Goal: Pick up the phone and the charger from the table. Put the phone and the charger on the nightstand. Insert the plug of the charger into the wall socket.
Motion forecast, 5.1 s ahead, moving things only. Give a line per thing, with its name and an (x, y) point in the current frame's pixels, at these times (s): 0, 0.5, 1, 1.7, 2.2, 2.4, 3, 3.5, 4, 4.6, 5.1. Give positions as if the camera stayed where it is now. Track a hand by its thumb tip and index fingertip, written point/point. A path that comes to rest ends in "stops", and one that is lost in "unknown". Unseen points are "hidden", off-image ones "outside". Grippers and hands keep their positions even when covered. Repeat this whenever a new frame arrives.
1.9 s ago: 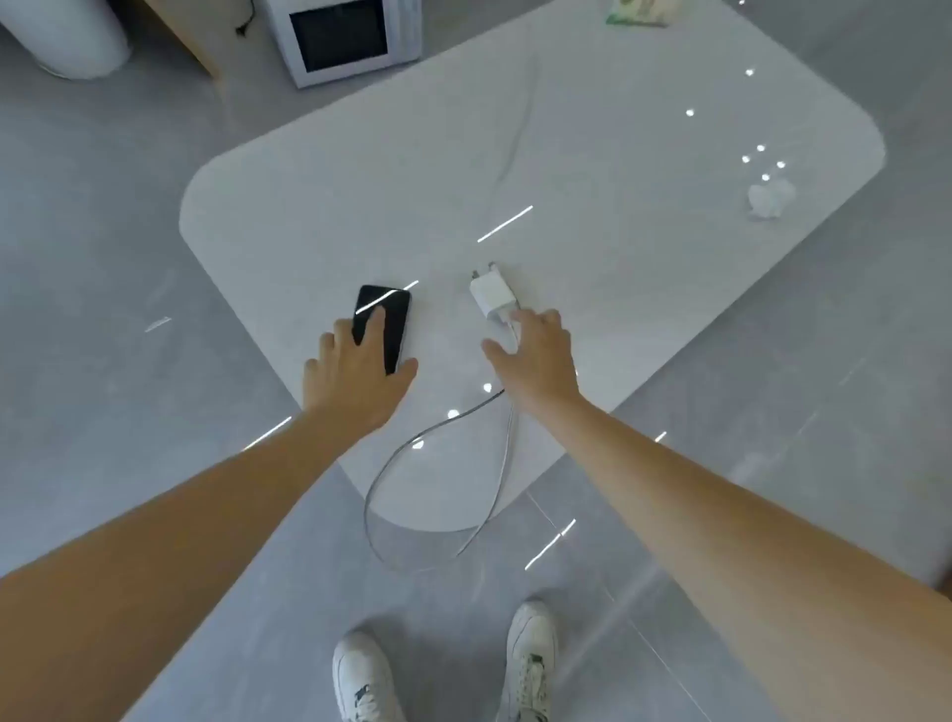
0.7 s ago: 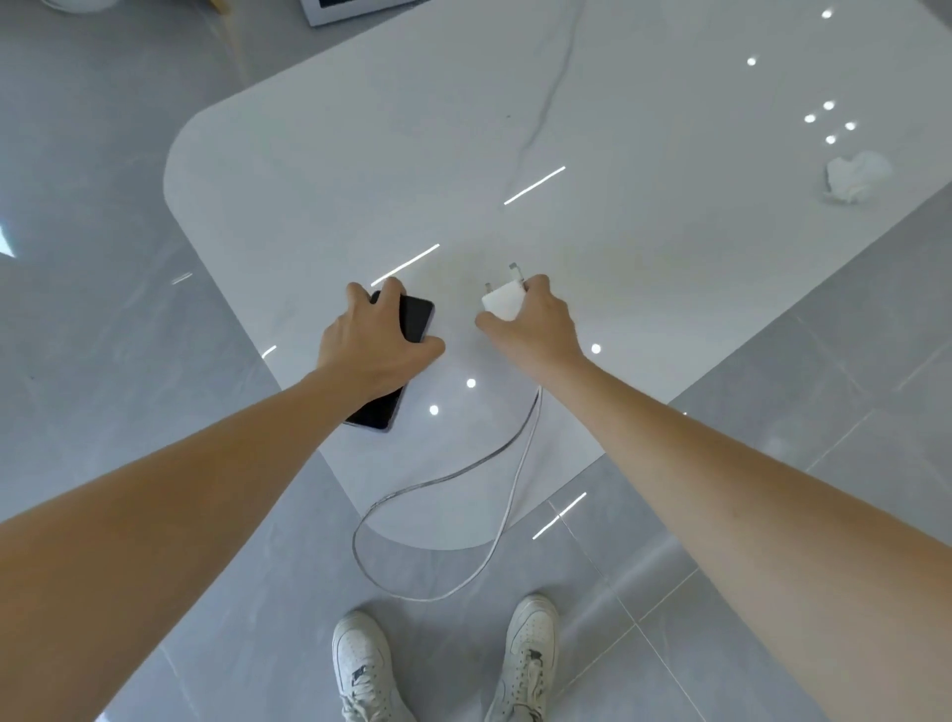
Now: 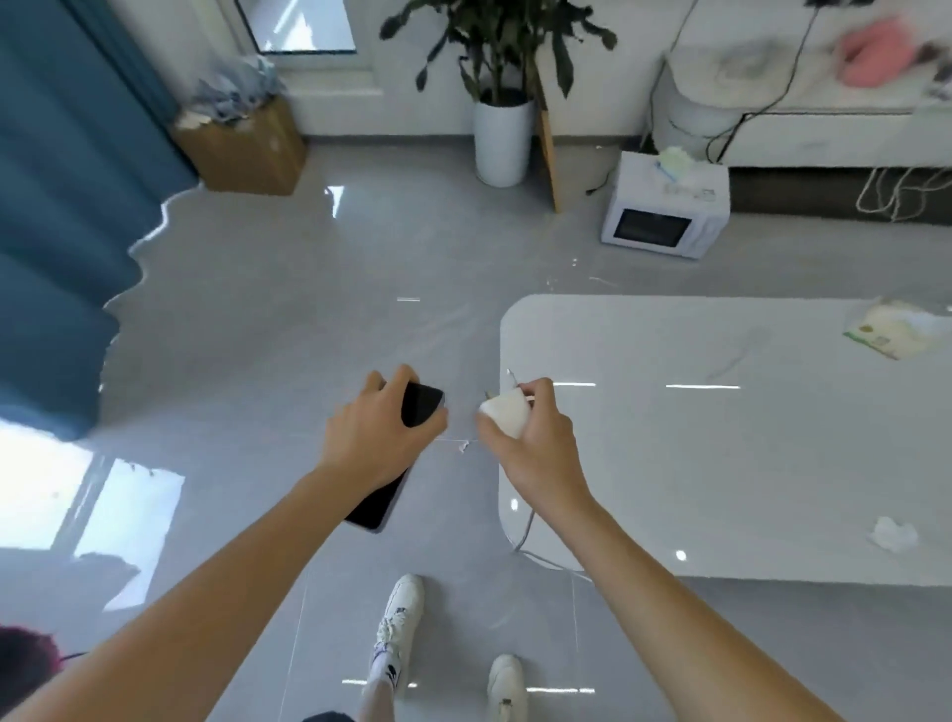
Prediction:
black smartphone: (394, 456) outside hidden hidden hidden hidden outside outside outside stops
white charger plug: (506, 411) outside hidden hidden hidden hidden hidden hidden hidden outside outside
white charging cable: (528, 555) outside outside hidden outside outside outside outside outside outside outside
left hand: (444, 407)/(415, 395) outside unknown
right hand: (478, 413)/(512, 400) outside unknown

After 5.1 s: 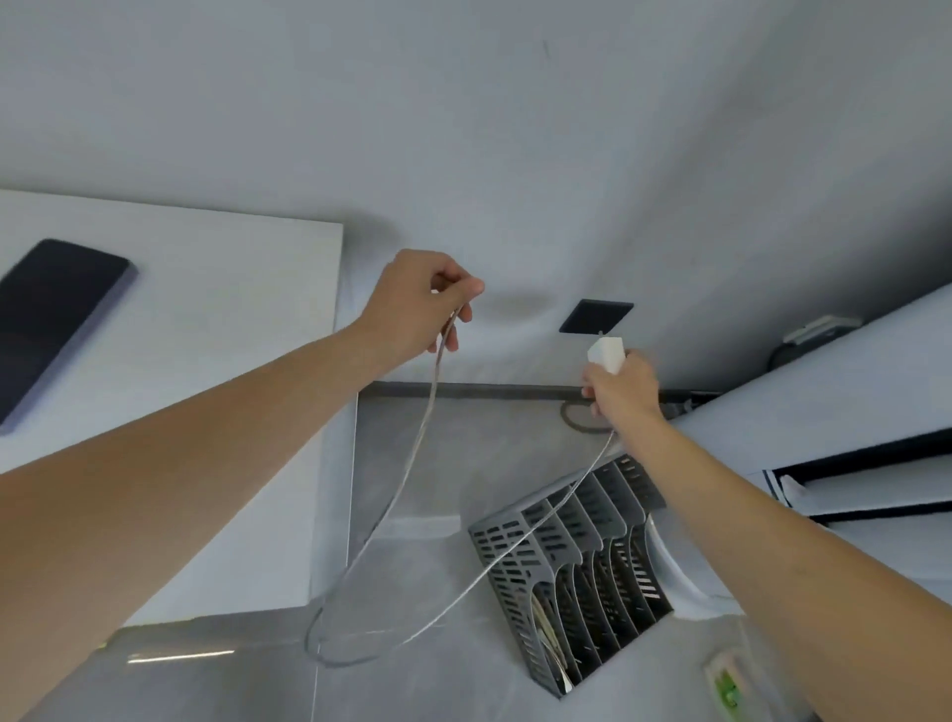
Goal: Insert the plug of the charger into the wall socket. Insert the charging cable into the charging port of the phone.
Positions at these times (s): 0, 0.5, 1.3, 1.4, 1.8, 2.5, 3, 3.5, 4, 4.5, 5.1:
black smartphone: (48, 325) (48, 325) (48, 325) (48, 325) (48, 325) (48, 325) (48, 325) (59, 330) (203, 288) (220, 277) (227, 280)
white charger plug: (605, 354) (601, 332) (598, 324) (598, 323) (596, 321) (584, 354) stops
white charging cable: (335, 662) (396, 549) (391, 526) (390, 523) (393, 518) (403, 574) (390, 614) (365, 631) (365, 639) (360, 637) (364, 630)
left hand: (477, 283)/(474, 301) (509, 300)/(499, 312) (509, 300)/(501, 311) (509, 297)/(501, 308) (506, 294)/(498, 305) (499, 296)/(486, 306) (286, 261)/(282, 287) (112, 309)/(48, 276) (171, 217)/(169, 234) (169, 209)/(175, 227) (185, 216)/(169, 226)
right hand: (594, 370)/(603, 361) (588, 333)/(598, 340) (585, 324)/(596, 336) (582, 323)/(595, 333) (580, 319)/(599, 329) (497, 338)/(485, 340) (373, 335)/(370, 362) (287, 358)/(284, 386) (269, 379)/(294, 410) (273, 372)/(293, 413) (283, 360)/(304, 408)

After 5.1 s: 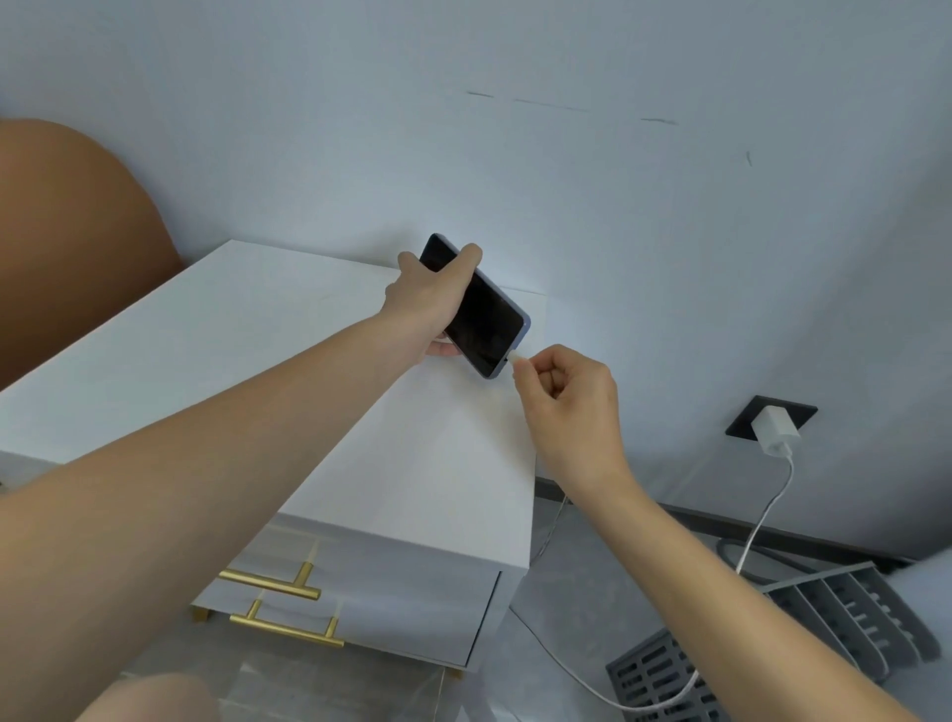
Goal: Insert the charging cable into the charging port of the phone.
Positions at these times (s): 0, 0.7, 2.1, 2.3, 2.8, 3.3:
black smartphone: (476, 308) (482, 360) stops
white charging cable: (553, 655) (509, 656) (531, 572) stops
left hand: (475, 253)/(444, 273) (520, 333)/(461, 306) (447, 408)/(429, 340) stops
right hand: (520, 357)/(532, 397) (495, 417)/(516, 437) (527, 414)/(532, 376) stops

